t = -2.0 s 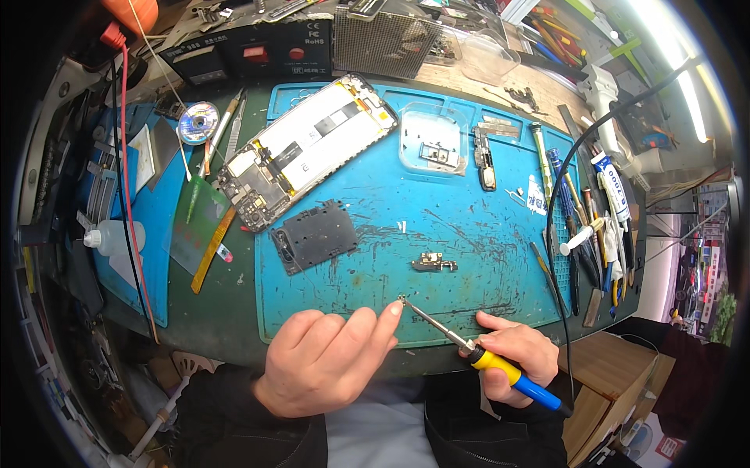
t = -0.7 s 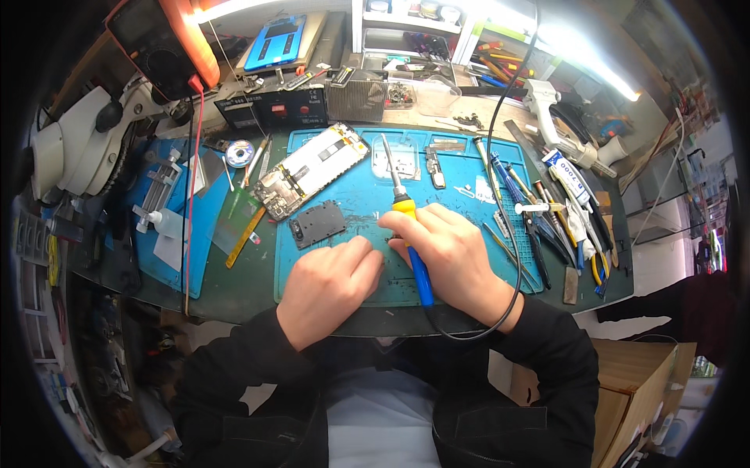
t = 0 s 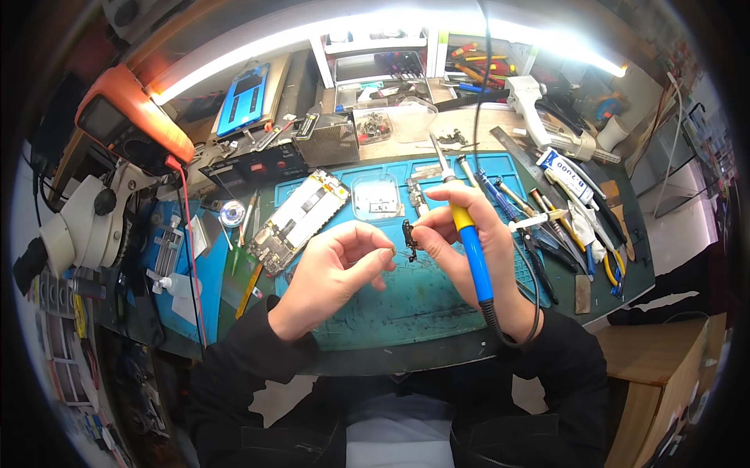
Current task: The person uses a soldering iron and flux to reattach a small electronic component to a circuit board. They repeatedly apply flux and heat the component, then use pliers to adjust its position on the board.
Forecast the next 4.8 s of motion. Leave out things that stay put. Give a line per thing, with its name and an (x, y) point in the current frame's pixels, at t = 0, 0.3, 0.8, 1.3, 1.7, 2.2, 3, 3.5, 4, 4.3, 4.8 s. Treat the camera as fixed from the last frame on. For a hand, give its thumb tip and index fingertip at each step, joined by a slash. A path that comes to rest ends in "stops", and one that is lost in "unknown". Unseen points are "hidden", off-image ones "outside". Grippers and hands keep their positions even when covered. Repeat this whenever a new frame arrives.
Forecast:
blue and yellow soldering iron: (462, 218) (453, 224) (450, 229) (446, 236) (444, 237) (443, 239) stops
small black circuit board: (409, 239) (401, 244) (398, 250) (395, 259) (395, 261) (394, 263) (398, 270) stops
tiny metal connector component: hidden hidden (394, 263) (394, 271) (394, 275) stops
left hand: (389, 255)/(389, 247) (383, 259)/(386, 250) (382, 267)/(385, 258) (382, 273)/(380, 256) (383, 276)/(381, 254) (387, 275)/(384, 258) (390, 284)/(390, 271) (388, 283)/(388, 271) unknown
right hand: (419, 234)/(429, 194) (413, 240)/(419, 200) (408, 248)/(417, 204) (407, 252)/(412, 212) (406, 253)/(410, 212) (404, 257)/(409, 212) (405, 270)/(409, 220) stops

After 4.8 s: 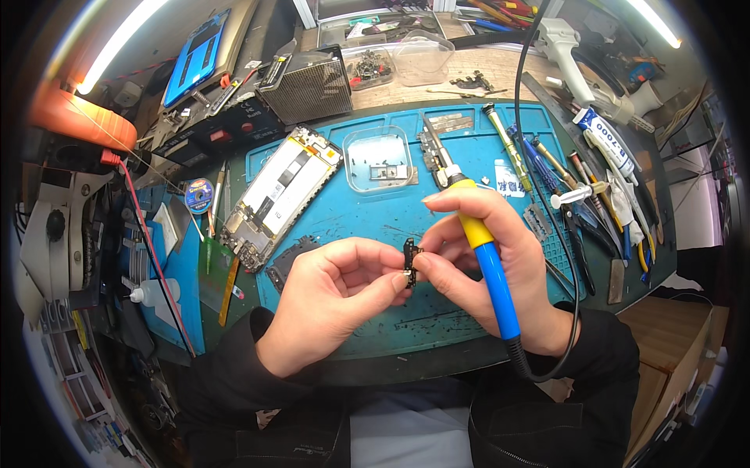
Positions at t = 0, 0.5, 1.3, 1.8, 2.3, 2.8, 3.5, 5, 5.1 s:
blue and yellow soldering iron: (476, 229) (478, 229) (478, 225) (481, 225) (481, 225) (482, 225) (479, 229) (535, 277) (535, 277)
right hand: (424, 261)/(430, 200) (423, 260)/(433, 200) (424, 258)/(435, 196) (428, 260)/(437, 194) (426, 261)/(437, 195) (428, 259)/(438, 191) (425, 264)/(434, 198) (524, 270)/(526, 258) (524, 270)/(526, 257)

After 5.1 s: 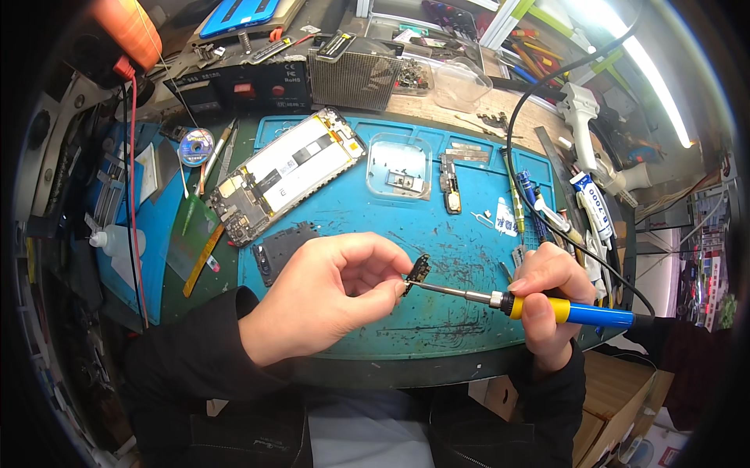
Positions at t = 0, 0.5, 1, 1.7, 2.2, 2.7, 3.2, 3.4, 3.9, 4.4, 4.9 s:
blue and yellow soldering iron: (524, 308) (525, 302) (526, 303) (534, 306) (525, 304) (534, 304) (550, 289) (551, 287) (536, 282) (470, 265) (477, 270)
small black circuit board: (416, 273) (417, 272) (417, 273) (417, 274) (417, 273) (417, 272) (419, 280) (419, 283) (419, 286) (412, 281) (382, 295)
tiny metal connector component: (407, 283) (406, 283) (407, 283) (407, 283) (406, 283) (406, 283) (409, 292) (409, 295) (409, 299) hidden hidden
right hand: (517, 300)/(518, 290) (515, 300)/(518, 283) (514, 302)/(520, 284) (531, 303)/(532, 286) (515, 302)/(518, 286) (530, 302)/(529, 281) (525, 345)/(542, 262) (527, 342)/(543, 260) (493, 325)/(515, 243) (427, 286)/(447, 217) (440, 273)/(457, 224)

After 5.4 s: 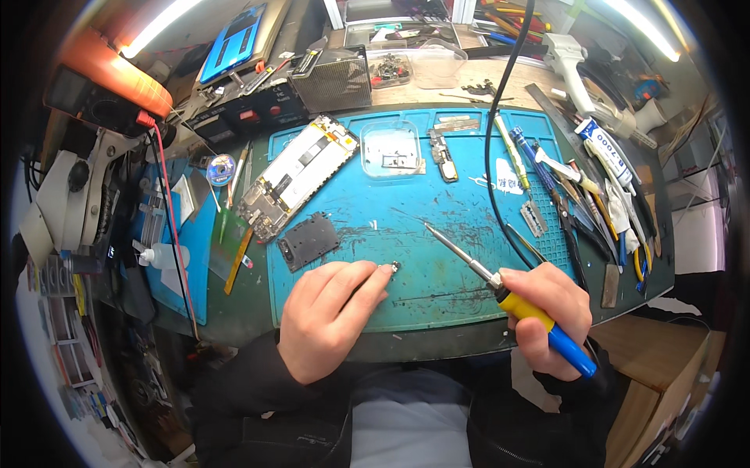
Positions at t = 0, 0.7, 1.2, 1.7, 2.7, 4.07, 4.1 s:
blue and yellow soldering iron: (521, 309) (508, 307) (509, 312) (506, 322) stops
left hand: (374, 295)/(385, 269) (369, 307)/(389, 282) stops
right hand: (512, 330)/(502, 273) (497, 326)/(491, 279) (483, 338)/(494, 290) (484, 334)/(486, 301) stops

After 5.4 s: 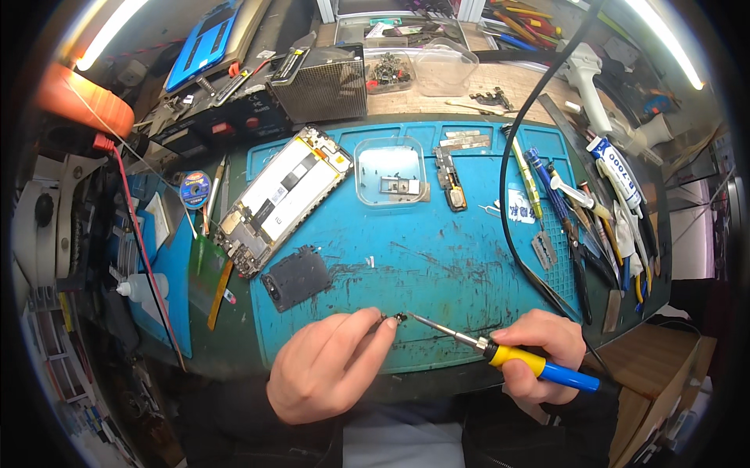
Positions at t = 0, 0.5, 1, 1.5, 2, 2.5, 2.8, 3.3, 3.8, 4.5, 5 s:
blue and yellow soldering iron: (513, 358) (534, 332) (520, 344) (522, 350) (510, 347) (507, 348) (506, 349) (506, 350) (506, 350) (546, 327) (570, 315)
thin solder wire: hidden (310, 350) (346, 337) hidden hidden hidden hidden hidden hidden hidden hidden
left hand: (367, 340)/(383, 324) (299, 342)/(299, 332) (328, 342)/(323, 339) (366, 318)/(366, 309) (369, 322)/(370, 313) (368, 322)/(370, 313) (369, 322)/(370, 312) (368, 321)/(371, 310) (367, 321)/(370, 310) (348, 338)/(360, 331) (373, 323)/(408, 296)
right hand: (496, 367)/(495, 336) (525, 331)/(521, 307) (513, 342)/(509, 323) (499, 341)/(507, 326) (485, 345)/(491, 324) (483, 347)/(488, 325) (480, 346)/(487, 326) (481, 347)/(488, 327) (481, 348)/(489, 326) (542, 337)/(545, 299) (564, 309)/(567, 281)

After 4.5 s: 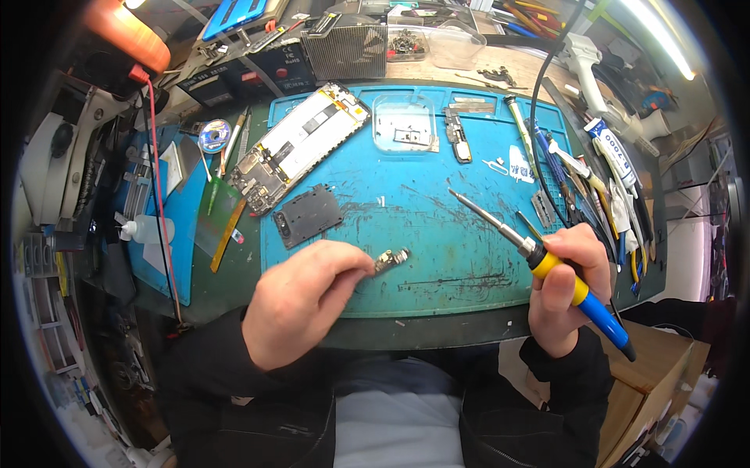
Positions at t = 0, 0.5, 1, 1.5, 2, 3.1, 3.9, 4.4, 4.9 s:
blue and yellow soldering iron: (551, 269) (573, 261) (565, 267) (505, 305) (494, 299) (486, 298) (494, 301) (499, 297) (498, 296)
small black circuit board: (390, 260) (394, 265) (391, 254) (392, 254) (392, 254) (392, 254) (391, 253) (403, 248) (402, 249)
thin solder wire: hidden hidden hidden (363, 249) (373, 255) hidden hidden (373, 255) (387, 254)
left hand: (356, 281)/(369, 271) (382, 266)/(419, 233) (378, 266)/(394, 229) (338, 253)/(348, 243) (344, 265)/(355, 250) unknown
right hand: (548, 275)/(549, 244) (567, 251)/(568, 229) (553, 260)/(561, 236) (480, 310)/(493, 279) (471, 293)/(480, 275) (464, 295)/(472, 274) (475, 294)/(480, 274) (481, 287)/(485, 271) (481, 287)/(483, 272)

